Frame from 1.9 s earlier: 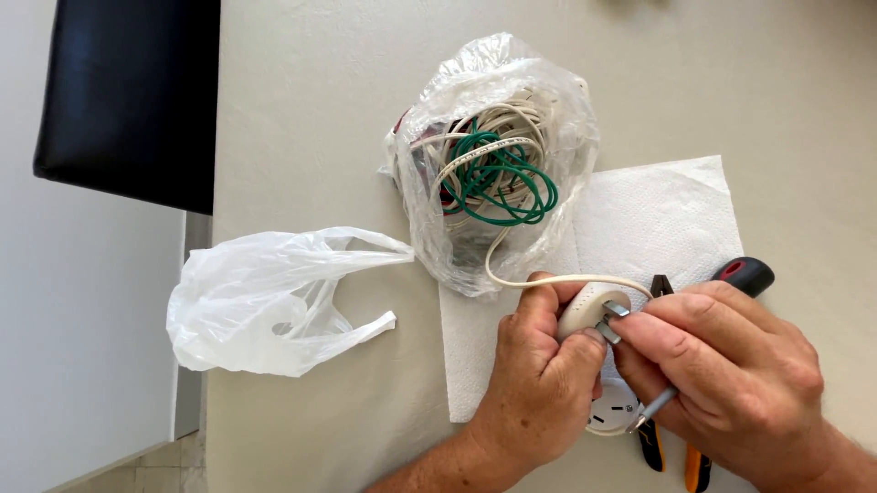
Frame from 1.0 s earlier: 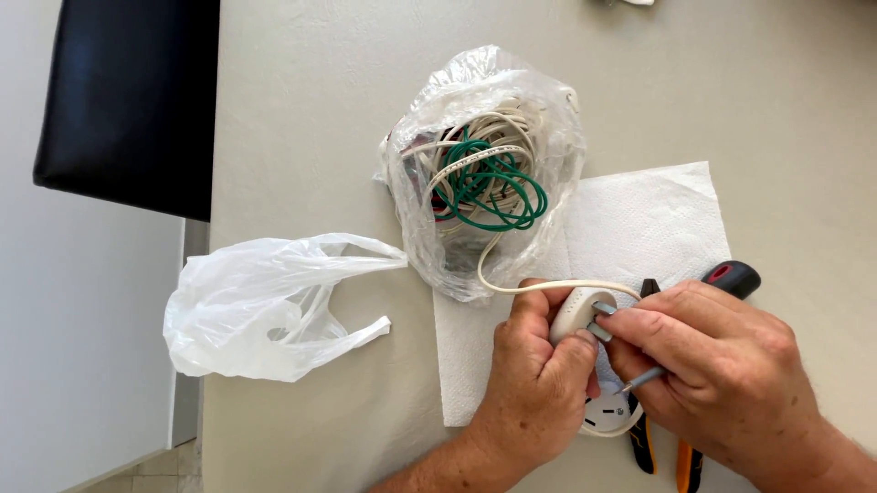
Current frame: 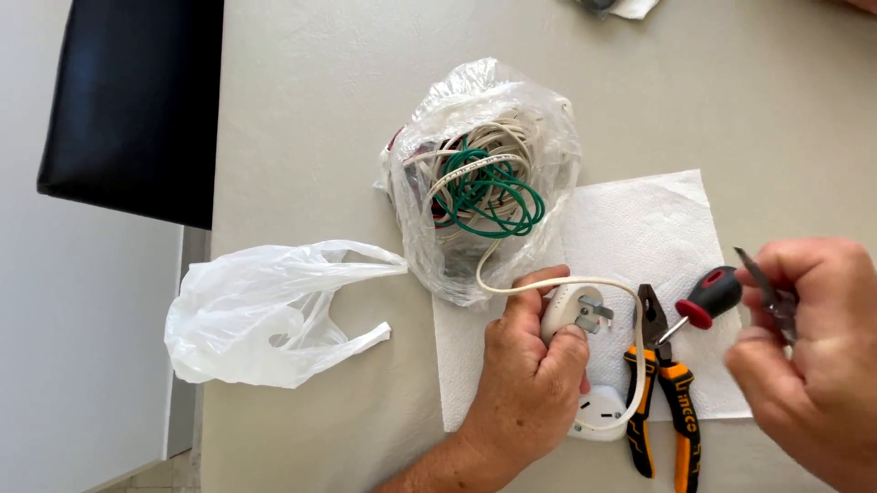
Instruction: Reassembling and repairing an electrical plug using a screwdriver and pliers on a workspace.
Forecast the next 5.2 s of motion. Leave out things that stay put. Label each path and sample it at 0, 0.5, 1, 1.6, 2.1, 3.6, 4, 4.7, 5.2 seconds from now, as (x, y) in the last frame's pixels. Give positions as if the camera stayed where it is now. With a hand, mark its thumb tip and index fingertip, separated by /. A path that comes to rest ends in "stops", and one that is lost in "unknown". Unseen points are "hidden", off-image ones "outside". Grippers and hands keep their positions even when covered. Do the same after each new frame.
white plug with cord: (570, 311) (566, 307) (566, 307) (565, 309) (562, 308) (563, 309) (567, 308) (548, 336) (561, 355)
long gray screwdriver: (774, 301) (736, 331) (678, 340) (698, 338) (677, 341) (656, 345) (659, 346) (694, 406) (704, 455)
left hand: (565, 331)/(573, 275) (567, 329)/(570, 265) (563, 330)/(566, 270) (566, 331)/(567, 271) (561, 331)/(555, 268) (553, 335)/(556, 277) (556, 336)/(553, 273) (548, 314)/(576, 303) (559, 320)/(594, 342)
right hand: (754, 328)/(752, 297) (721, 344)/(734, 345) (681, 358)/(688, 345) (674, 351)/(685, 340) (673, 345)/(672, 338) (639, 354)/(668, 347) (629, 363)/(657, 364) (657, 394)/(669, 381) (687, 413)/(678, 376)

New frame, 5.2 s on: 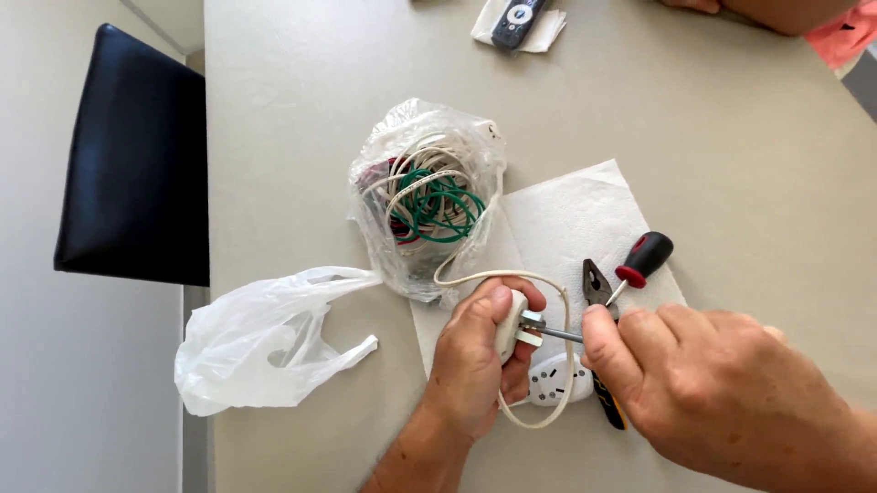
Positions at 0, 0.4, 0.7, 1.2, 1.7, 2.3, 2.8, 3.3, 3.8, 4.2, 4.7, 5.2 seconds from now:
white plug with cord: (511, 322) (510, 323) (508, 325) (510, 325) (512, 325) (496, 314) (454, 358) (404, 420) (405, 455) (417, 452) (407, 467) (415, 452)
long gray screwdriver: (578, 338) (577, 342) (577, 340) (577, 340) (578, 342) (651, 287) (740, 280) stops
left hand: (504, 292)/(537, 306) (502, 298)/(530, 311) (503, 300)/(527, 311) (505, 300)/(528, 312) (508, 303)/(528, 316) (494, 293)/(515, 296) (447, 342)/(452, 318) (416, 406)/(415, 383) (365, 382)/(397, 352) (369, 393)/(375, 349) (319, 400)/(336, 370) (333, 394)/(349, 373)
right hand: (617, 348)/(605, 319) (593, 357)/(633, 363) (579, 361)/(619, 372) (578, 341)/(635, 380) (579, 338)/(618, 391) (680, 293)/(650, 304) (686, 228)/(693, 188) (477, 279)/(478, 305) outside/(428, 481) outside/(435, 468) (488, 431)/(479, 403) (664, 286)/(666, 253)

